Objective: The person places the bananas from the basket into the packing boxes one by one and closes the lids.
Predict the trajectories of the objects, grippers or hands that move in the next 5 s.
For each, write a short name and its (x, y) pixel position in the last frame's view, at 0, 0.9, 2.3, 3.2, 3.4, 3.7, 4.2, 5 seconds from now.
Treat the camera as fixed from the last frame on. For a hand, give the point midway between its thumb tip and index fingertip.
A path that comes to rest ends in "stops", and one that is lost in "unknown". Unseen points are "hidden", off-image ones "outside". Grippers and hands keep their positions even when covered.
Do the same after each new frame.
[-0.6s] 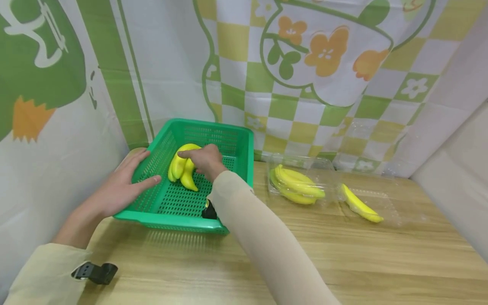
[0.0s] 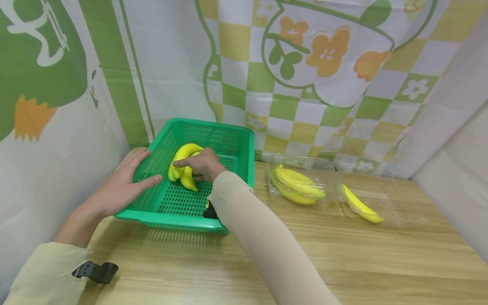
single yellow banana: (187, 177) (191, 176) (198, 146) (201, 126) (201, 124) (203, 121) (209, 122) (226, 121)
right hand: (180, 162) (187, 168) (198, 148) (199, 129) (199, 128) (201, 126) (207, 126) (224, 125)

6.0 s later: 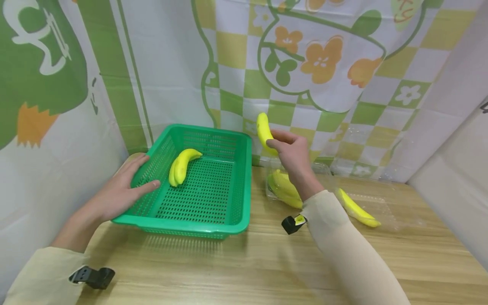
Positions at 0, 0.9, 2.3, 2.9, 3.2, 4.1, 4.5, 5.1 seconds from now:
single yellow banana: (264, 133) (304, 146) (347, 167) (359, 174) (360, 179) (353, 195) (349, 197) (348, 198)
right hand: (261, 137) (299, 147) (341, 169) (351, 173) (353, 179) (349, 194) (348, 198) (354, 189)

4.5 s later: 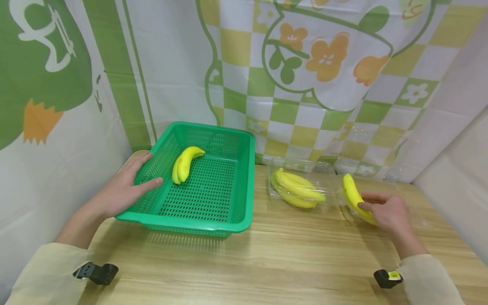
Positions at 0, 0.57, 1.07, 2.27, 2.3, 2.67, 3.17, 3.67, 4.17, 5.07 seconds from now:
right hand: (352, 198) (358, 189) (360, 177) (352, 163) (351, 163) (336, 153) (317, 143) (299, 137) (278, 129) (235, 116)

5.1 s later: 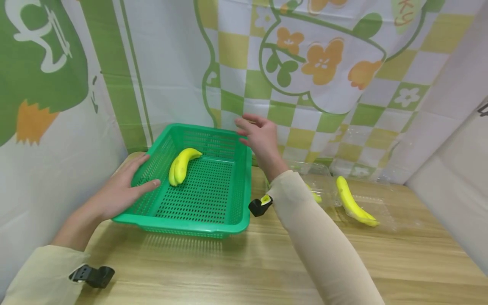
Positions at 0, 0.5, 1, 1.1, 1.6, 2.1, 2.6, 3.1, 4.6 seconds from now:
pair of yellow bananas: (180, 164) (180, 164) (180, 164) (180, 164) (180, 164) (180, 164) (180, 164) (181, 165) (191, 129)
right hand: (232, 118) (214, 117) (198, 122) (195, 124) (191, 132) (188, 140) (182, 160) (184, 163) (195, 124)

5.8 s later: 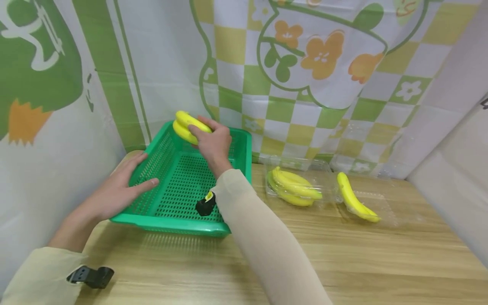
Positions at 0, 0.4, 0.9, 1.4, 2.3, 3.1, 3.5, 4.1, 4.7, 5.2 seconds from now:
pair of yellow bananas: (190, 129) (193, 130) (193, 128) (202, 123) (229, 125) (256, 133) (272, 140) (296, 146) (321, 154) (341, 162)
right hand: (188, 122) (191, 122) (191, 121) (200, 116) (227, 118) (255, 127) (272, 134) (294, 142) (318, 151) (339, 158)

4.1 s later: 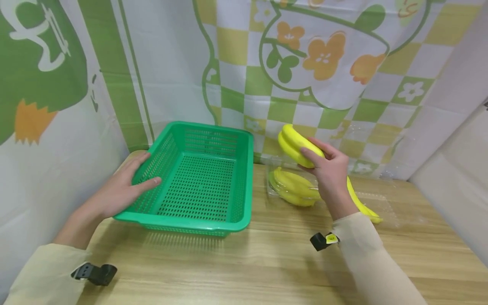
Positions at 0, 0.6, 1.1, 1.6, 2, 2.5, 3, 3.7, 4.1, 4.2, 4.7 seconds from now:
pair of yellow bananas: (297, 147) (322, 154) (343, 162) (360, 170) (364, 173) (365, 176) (361, 183) (358, 189) stops
right hand: (295, 143) (319, 151) (340, 158) (357, 168) (362, 170) (362, 172) (357, 177) (352, 186) (353, 191) stops

